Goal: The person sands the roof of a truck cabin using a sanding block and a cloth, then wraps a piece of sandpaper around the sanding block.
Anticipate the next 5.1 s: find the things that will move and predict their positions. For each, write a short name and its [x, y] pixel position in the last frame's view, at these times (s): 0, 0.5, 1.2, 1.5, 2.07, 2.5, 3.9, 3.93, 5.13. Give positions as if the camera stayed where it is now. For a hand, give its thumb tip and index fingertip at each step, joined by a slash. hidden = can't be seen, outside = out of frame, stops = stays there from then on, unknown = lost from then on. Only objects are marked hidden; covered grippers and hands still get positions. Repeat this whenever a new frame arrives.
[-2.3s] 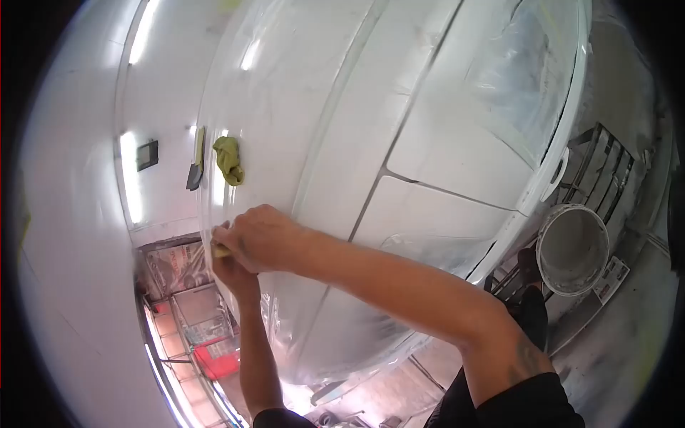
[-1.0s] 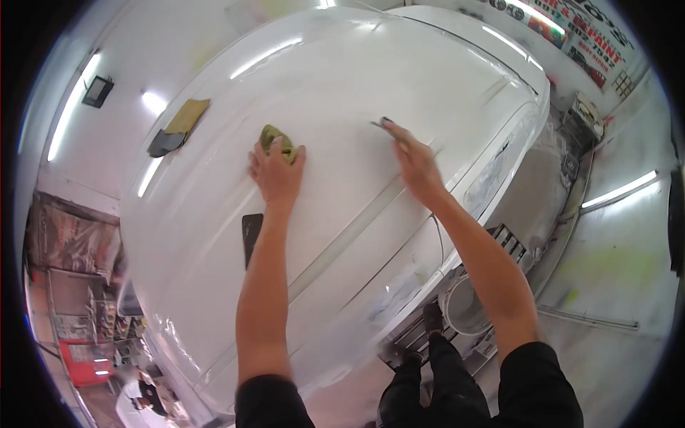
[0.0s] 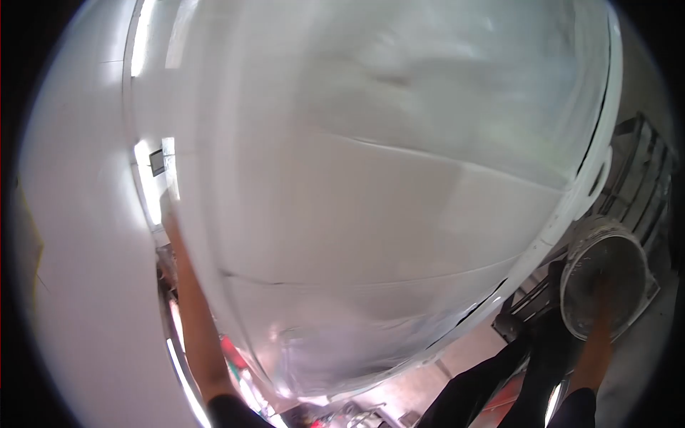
green cloth: [160, 203] [160, 204] [172, 205] [171, 203] [172, 199] stops
sanding block wrapped in sandpaper: [127, 12] hidden [145, 81] [162, 162] [177, 140] [182, 155] [176, 159] [177, 142] [181, 6]
left hand: [181, 186]/[184, 183] [173, 200]/[174, 190] [183, 198]/[181, 196] stops

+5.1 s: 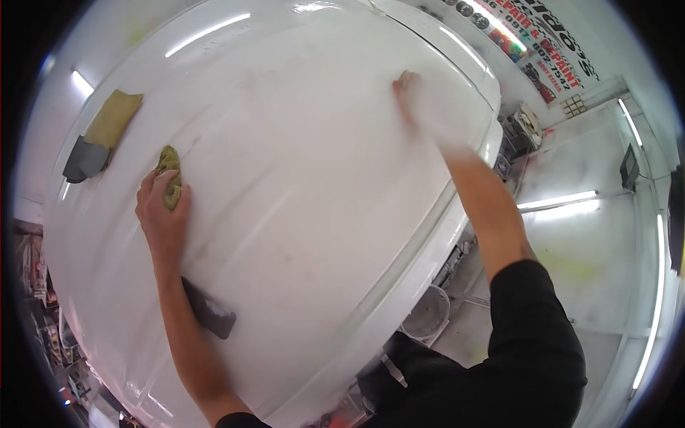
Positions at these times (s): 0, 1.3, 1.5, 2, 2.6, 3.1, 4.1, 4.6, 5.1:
sanding block wrapped in sandpaper: [407, 86] [346, 94] [332, 110] [296, 134] [317, 179] [339, 179] [350, 164] [356, 155] [395, 160]
right hand: [394, 99]/[401, 89] [335, 123]/[340, 98] [328, 136]/[325, 109] [302, 161]/[285, 131] [321, 192]/[293, 171] [342, 187]/[316, 165] [353, 164]/[333, 142] [359, 164]/[340, 136] [396, 170]/[383, 140]

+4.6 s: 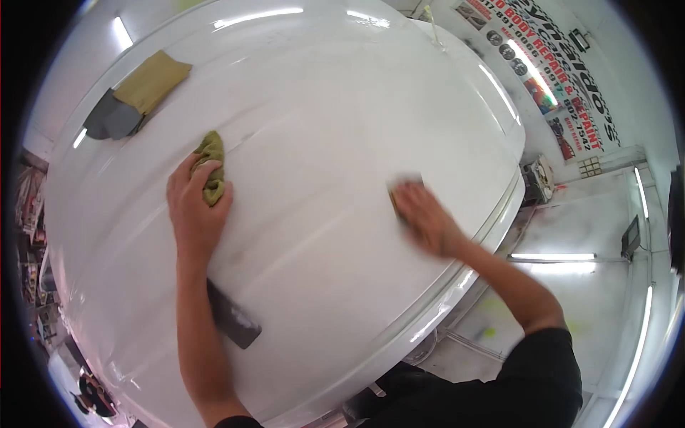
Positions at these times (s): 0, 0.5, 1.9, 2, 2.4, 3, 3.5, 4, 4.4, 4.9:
green cloth: [211, 167] [213, 167] [212, 167] [211, 166] [209, 166] [206, 166] [206, 164] [208, 165] [207, 164] [188, 159]
sanding block wrapped in sandpaper: [406, 197] [438, 209] [340, 91] [363, 179] [311, 128] [340, 171] [361, 165] [380, 195] [304, 114] hidden
left hand: [223, 184]/[213, 164] [221, 183]/[213, 163] [226, 184]/[216, 165] [223, 183]/[213, 164] [224, 184]/[215, 165] [219, 181]/[209, 162] [220, 182]/[209, 163] [221, 181]/[212, 162] [220, 183]/[211, 160] [203, 175]/[194, 156]
right hand: [406, 205]/[396, 174] [435, 217]/[433, 187] [338, 124]/[335, 98] [363, 198]/[351, 164] [313, 159]/[305, 125] [339, 183]/[322, 153] [360, 178]/[345, 145] [376, 208]/[364, 173] [307, 141]/[302, 110] [266, 165]/[257, 132]

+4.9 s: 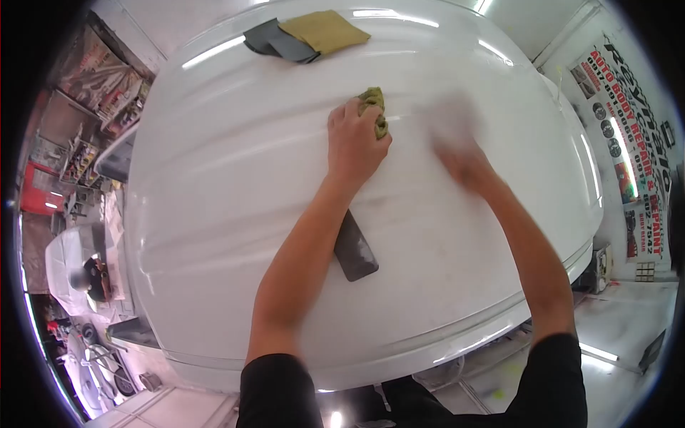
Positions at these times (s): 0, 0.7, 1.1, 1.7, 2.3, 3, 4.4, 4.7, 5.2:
green cloth: [374, 111] [364, 121] [222, 155] [221, 155] [219, 154] [223, 155] [221, 154] stops
sanding block wrapped in sandpaper: hidden hidden hidden [340, 73] [272, 76] [369, 65] [306, 84] [299, 95] [301, 88]
stack of tan and gray sandpaper sheets: [306, 36] [306, 36] [306, 36] [306, 36] [315, 28] [326, 31] stops
left hand: [382, 130]/[379, 111] [364, 141]/[363, 123] [234, 166]/[226, 151] [233, 166]/[224, 152] [231, 166]/[222, 151] [234, 168]/[226, 152] [233, 165]/[225, 150] [232, 162]/[223, 148] [227, 161]/[218, 147]
right hand: [437, 148]/[435, 120] [408, 169]/[413, 141] [415, 99]/[411, 84] [338, 83]/[340, 77] [265, 91]/[264, 81] [358, 74]/[352, 70] [312, 98]/[304, 88] [295, 109]/[294, 101] [301, 102]/[301, 98]

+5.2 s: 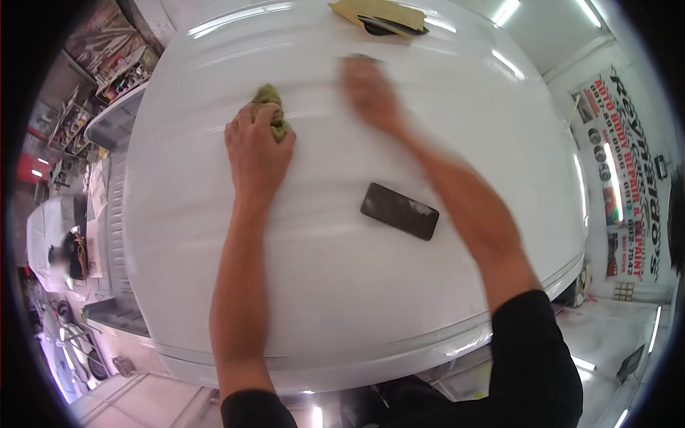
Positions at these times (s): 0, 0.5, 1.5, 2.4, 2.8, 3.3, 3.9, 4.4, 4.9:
sanding block wrapped in sandpaper: [361, 66] [348, 52] [336, 55] [341, 78] [472, 80] [406, 64] [337, 48] [355, 50] [350, 50]
right hand: [358, 80]/[357, 77] [356, 67]/[357, 63] [343, 68]/[338, 54] [354, 93]/[349, 84] [484, 84]/[481, 88] [387, 80]/[385, 63] [331, 65]/[331, 52] [357, 62]/[353, 53] [358, 66]/[353, 51]

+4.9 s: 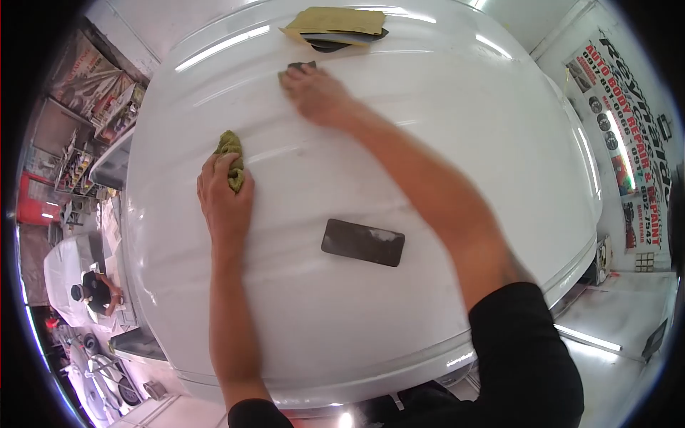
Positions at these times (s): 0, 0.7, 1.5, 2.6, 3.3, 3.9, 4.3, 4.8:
sanding block wrapped in sandpaper: [298, 74] [436, 71] [409, 54] [357, 86] [294, 97] [401, 59] [360, 65] [386, 64]
right hand: [308, 88]/[301, 73] [405, 80]/[400, 70] [428, 53]/[414, 50] [349, 106]/[351, 96] [310, 111]/[303, 99] [380, 73]/[377, 60] [354, 80]/[347, 75] [370, 82]/[363, 77]

